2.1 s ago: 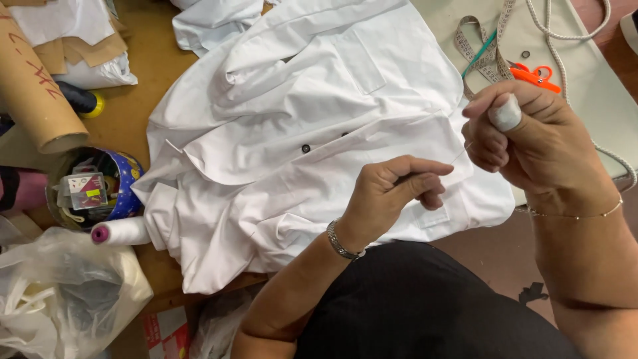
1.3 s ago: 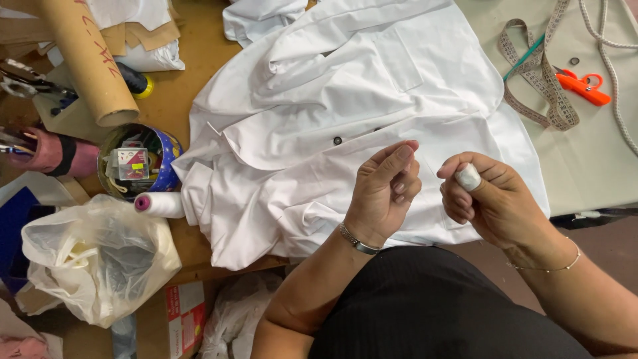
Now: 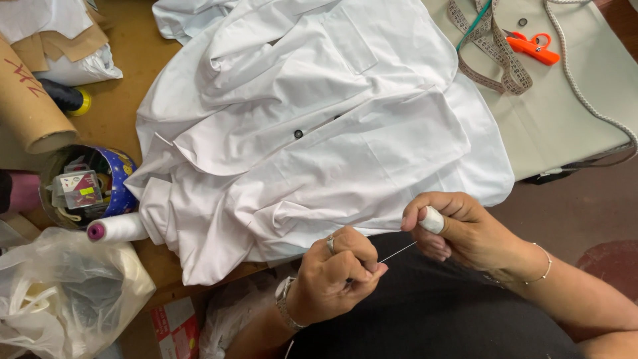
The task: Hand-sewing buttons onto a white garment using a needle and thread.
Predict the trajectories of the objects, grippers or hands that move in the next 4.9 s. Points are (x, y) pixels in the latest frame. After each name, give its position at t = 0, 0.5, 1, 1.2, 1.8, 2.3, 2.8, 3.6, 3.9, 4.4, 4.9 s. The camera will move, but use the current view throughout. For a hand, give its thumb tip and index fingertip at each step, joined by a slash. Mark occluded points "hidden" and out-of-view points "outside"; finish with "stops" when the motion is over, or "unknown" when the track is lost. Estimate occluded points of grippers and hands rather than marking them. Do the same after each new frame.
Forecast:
white jacket: (327, 122) (327, 122) (330, 121) (333, 121) (375, 130) (366, 151) (358, 170) (350, 183) (351, 191) (349, 181) (348, 185)
sewing needle with white thread: (409, 235) (402, 233) hidden hidden hidden hidden hidden (332, 225) (349, 249) (365, 234) (368, 252)
left hand: (384, 265)/(358, 278) (351, 260)/(348, 275) (268, 177)/(265, 164) (263, 188)/(259, 193) (387, 179)/(363, 172) (400, 243)/(380, 238) (360, 284)/(339, 262) (377, 262)/(348, 256) (368, 263)/(349, 260) (377, 267)/(347, 255) (374, 266)/(344, 256)
right hand: (421, 212)/(408, 232) (415, 218)/(396, 212) (475, 106)/(465, 79) (451, 96)/(427, 90) (441, 168)/(441, 171) (427, 244)/(427, 243) (355, 188)/(342, 193) (352, 214)/(332, 226) (363, 243)/(349, 247) (367, 221)/(368, 218) (370, 216)/(366, 246)

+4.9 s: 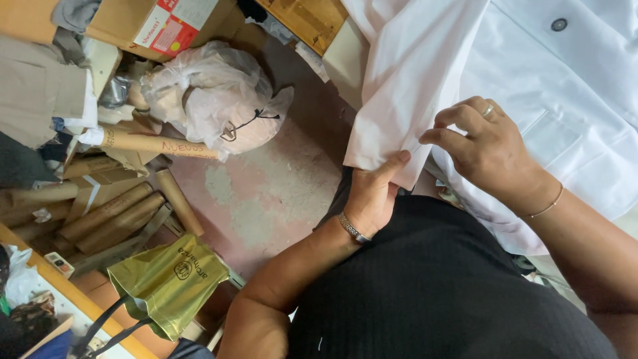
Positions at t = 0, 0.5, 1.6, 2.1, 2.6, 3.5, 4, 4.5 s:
white jacket: (520, 62) (522, 60) (524, 58) (524, 58) (527, 56) (526, 52) (531, 47) (535, 58)
left hand: (409, 156)/(389, 124) (400, 154)/(392, 129) (409, 159)/(396, 131) (410, 159)/(398, 132) (413, 158)/(408, 137) (416, 153)/(414, 150) (416, 145)/(415, 139) (423, 152)/(426, 147)
right hand: (467, 120)/(427, 135) (458, 114)/(424, 132) (463, 115)/(424, 135) (457, 118)/(423, 137) (445, 127)/(423, 145) (452, 130)/(460, 132) (426, 145)/(419, 148) (422, 172)/(426, 170)

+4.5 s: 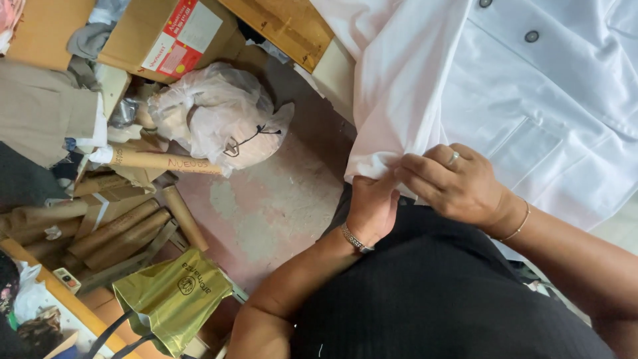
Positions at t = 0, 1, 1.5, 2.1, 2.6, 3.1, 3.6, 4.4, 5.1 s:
white jacket: (501, 68) (534, 71) (561, 41) (535, 86) (511, 78) (489, 63) (477, 66) (490, 55) (490, 55)
sewing needle with white thread: hidden hidden (435, 157) (435, 157) (435, 157) (435, 157) (400, 156) (448, 130) (446, 151)
left hand: (405, 159)/(408, 154) (431, 167)/(422, 148) (434, 171)/(417, 142) (413, 160)/(401, 140) (387, 154)/(378, 133) (375, 165)/(373, 143) (380, 169)/(376, 142) (367, 202)/(345, 209) (341, 282)/(355, 269)
right hand: (399, 176)/(404, 175) (506, 147)/(500, 153) outside unknown

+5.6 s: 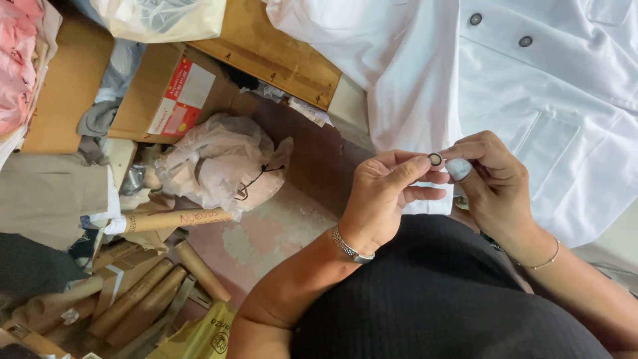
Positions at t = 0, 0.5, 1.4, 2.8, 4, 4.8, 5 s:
white jacket: (503, 70) (503, 70) (487, 80) stops
sewing needle with white thread: (442, 158) (447, 155) (420, 155) (408, 156) (404, 161) (412, 161) (449, 173)
small dark button: (435, 160) (444, 162) (401, 159) (398, 165) (391, 169) (394, 171) (395, 172)
left hand: (425, 160)/(434, 165) (436, 162)/(439, 165) (375, 169)/(387, 157) (385, 170)/(393, 157) (389, 174)/(382, 156) stops
right hand: (454, 159)/(444, 160) (461, 163)/(449, 150) (450, 162)/(419, 169) (418, 161)/(399, 156) (403, 176)/(394, 156) (442, 171)/(411, 171) (463, 158)/(480, 141)

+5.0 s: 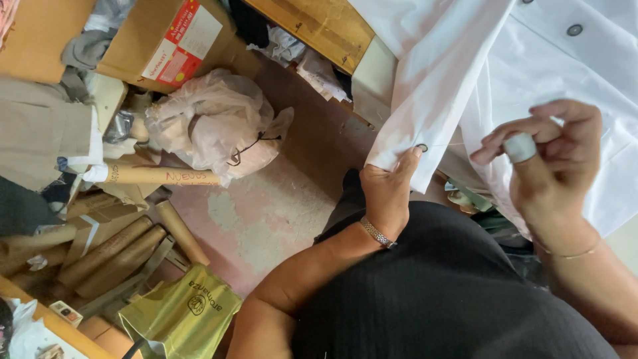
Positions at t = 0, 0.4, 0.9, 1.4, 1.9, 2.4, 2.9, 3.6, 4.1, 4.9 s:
sewing needle with white thread: (472, 158) (472, 153) (425, 146) (426, 146) (426, 149) (424, 149) (426, 141) (420, 156) (413, 151) (404, 148)
small dark button: (422, 148) (424, 147) (423, 148) (424, 148) (424, 151) (422, 151) (414, 152) (411, 150) (408, 150) (406, 136)
left hand: (418, 149)/(412, 134) (420, 149)/(414, 135) (419, 150)/(410, 131) (419, 153)/(412, 136) (421, 155)/(411, 136) (417, 153)/(410, 137) (416, 149)/(411, 140) (409, 150)/(405, 143) stops
right hand: (512, 136)/(536, 119) (494, 128)/(478, 116) (448, 152)/(428, 141) (454, 149)/(431, 141) (456, 149)/(431, 145) (456, 148)/(431, 144) (459, 157)/(433, 146) (461, 158)/(425, 155) (437, 159)/(421, 152) (419, 151)/(417, 161)

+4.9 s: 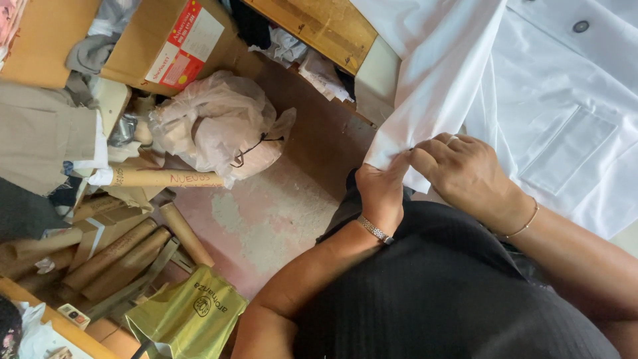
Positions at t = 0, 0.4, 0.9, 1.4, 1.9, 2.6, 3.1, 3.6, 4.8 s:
white jacket: (541, 62) (547, 53) (552, 54) (549, 58) (551, 62) stops
small dark button: (412, 138) (410, 131) (423, 145) (427, 158) (433, 164) (432, 169) (438, 169) (440, 168) (465, 135)
left hand: (412, 153)/(407, 145) (414, 132)/(410, 129) (424, 140)/(416, 136) (429, 153)/(420, 144) (433, 163)/(424, 153) (430, 166)/(422, 157) (435, 169)/(425, 149) (437, 167)/(425, 148) (463, 134)/(455, 131)
right hand: (426, 153)/(424, 164) (403, 210)/(402, 206) (438, 138)/(432, 150) (445, 159)/(433, 159) (441, 155)/(429, 153) (482, 167)/(482, 170) (492, 157)/(488, 147) (472, 167)/(460, 155) (479, 196)/(475, 201)

